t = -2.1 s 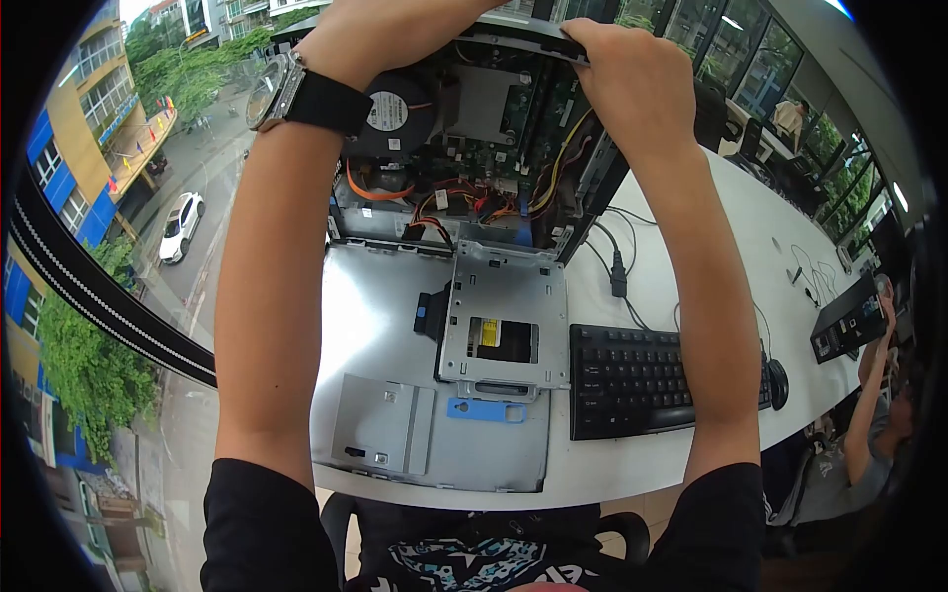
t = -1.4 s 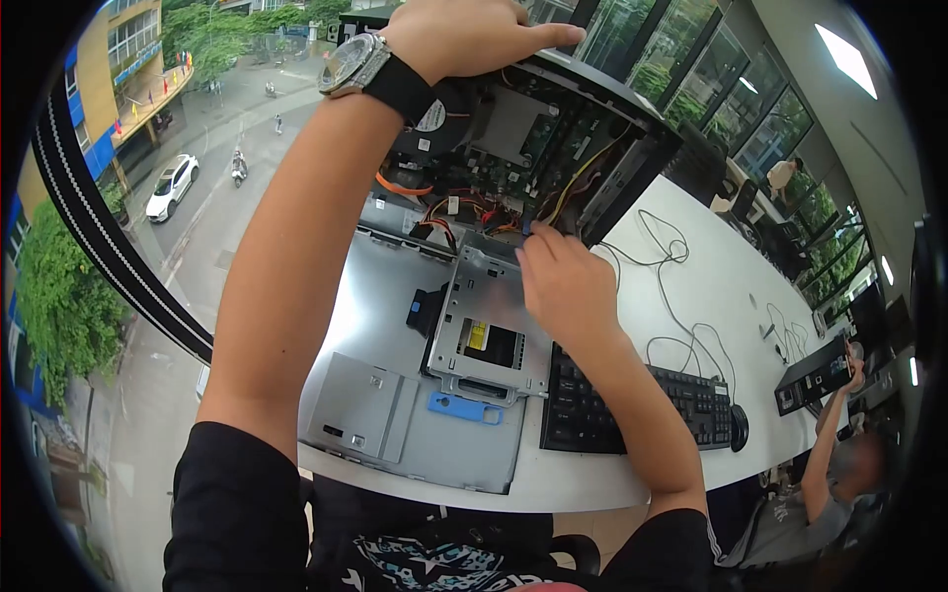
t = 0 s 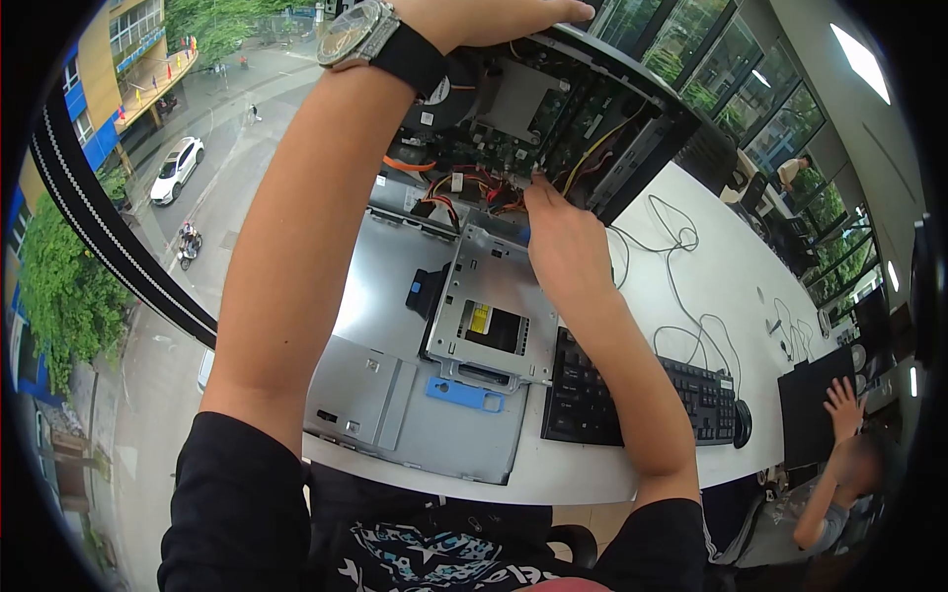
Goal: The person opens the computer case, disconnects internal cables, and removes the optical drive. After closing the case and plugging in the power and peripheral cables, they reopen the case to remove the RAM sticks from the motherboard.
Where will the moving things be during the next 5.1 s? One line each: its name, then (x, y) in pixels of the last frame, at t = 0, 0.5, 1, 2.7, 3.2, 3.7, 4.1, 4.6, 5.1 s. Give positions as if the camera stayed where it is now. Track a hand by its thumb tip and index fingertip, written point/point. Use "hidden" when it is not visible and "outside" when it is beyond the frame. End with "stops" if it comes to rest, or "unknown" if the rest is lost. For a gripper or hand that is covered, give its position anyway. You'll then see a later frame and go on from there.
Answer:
left hand: (586, 7)/(513, 17) (583, 9)/(516, 11) (558, 17)/(541, 4) unknown
right hand: (543, 219)/(541, 198) (596, 204)/(642, 179) (574, 199)/(643, 186) unknown

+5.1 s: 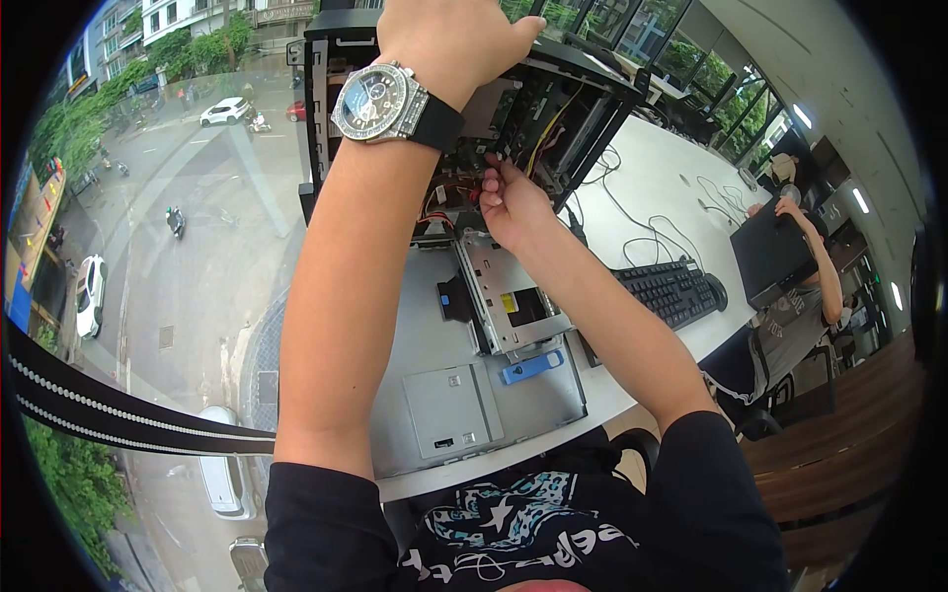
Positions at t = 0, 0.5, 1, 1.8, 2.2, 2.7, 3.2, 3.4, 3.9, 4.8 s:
RAM stick: (511, 115) (511, 115) (511, 115) (520, 121) (545, 184) (512, 274) (530, 272) stops
left hand: (532, 20)/(465, 34) (537, 22)/(469, 33) (537, 27)/(466, 39) (535, 26)/(470, 27) (531, 25)/(473, 21) (530, 22)/(472, 17) (522, 28)/(471, 17) (524, 22)/(472, 12) (511, 25)/(465, 12) (536, 17)/(467, 36)
right hand: (505, 160)/(489, 158) (501, 162)/(489, 158) (499, 166)/(488, 161) (519, 105)/(535, 119) (549, 187)/(563, 192) (525, 282)/(535, 262) (790, 446)/(772, 373) (847, 359)/(820, 340) (841, 328)/(823, 338) (766, 410)/(738, 417)

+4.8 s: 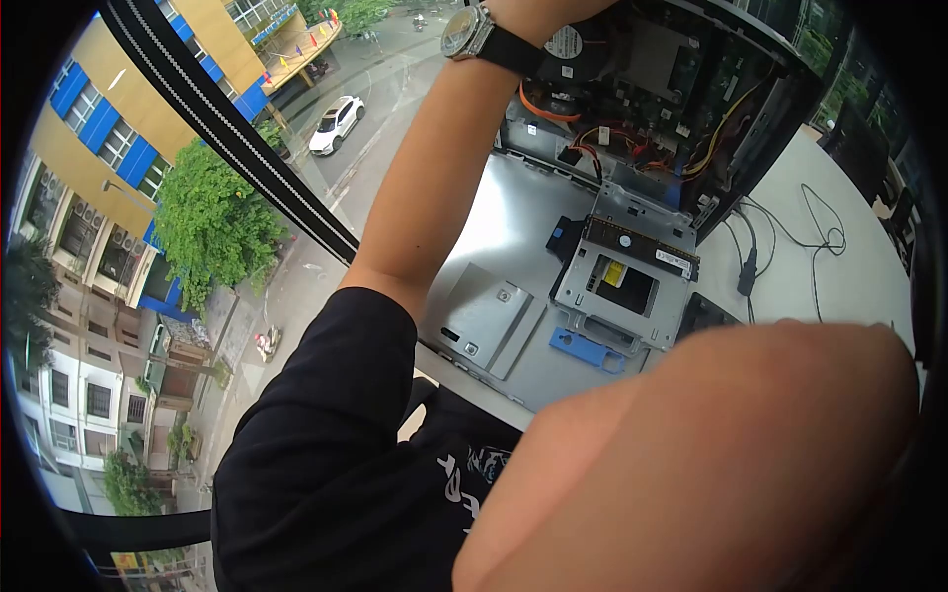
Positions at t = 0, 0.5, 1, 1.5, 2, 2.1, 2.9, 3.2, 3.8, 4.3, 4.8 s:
RAM stick: (641, 249) (641, 249) (641, 249) (634, 243) (626, 261) (635, 252) (704, 86) (701, 82) stops
right hand: outside/(566, 560) (839, 322)/(759, 308) (685, 176)/(686, 170) (633, 275)/(656, 250) (642, 289)/(651, 277) (647, 280)/(655, 270) (705, 86)/(714, 111) stops

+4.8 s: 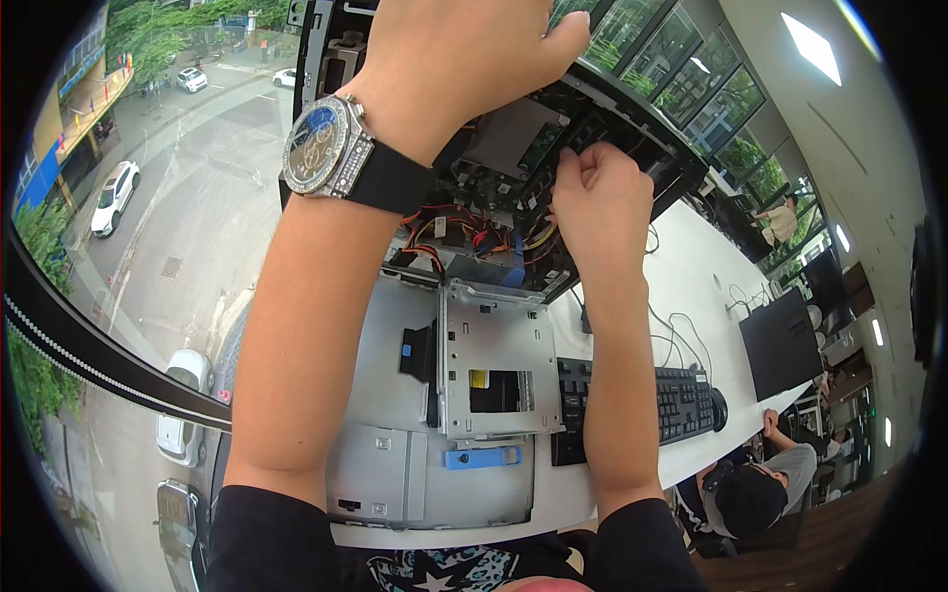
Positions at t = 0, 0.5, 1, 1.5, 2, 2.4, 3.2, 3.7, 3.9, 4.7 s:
left hand: (572, 16)/(494, 45) (571, 14)/(495, 38) (574, 14)/(504, 41) (568, 13)/(501, 39) (569, 16)/(493, 41) (553, 17)/(487, 38) (550, 11)/(493, 29) (554, 12)/(492, 30) stops

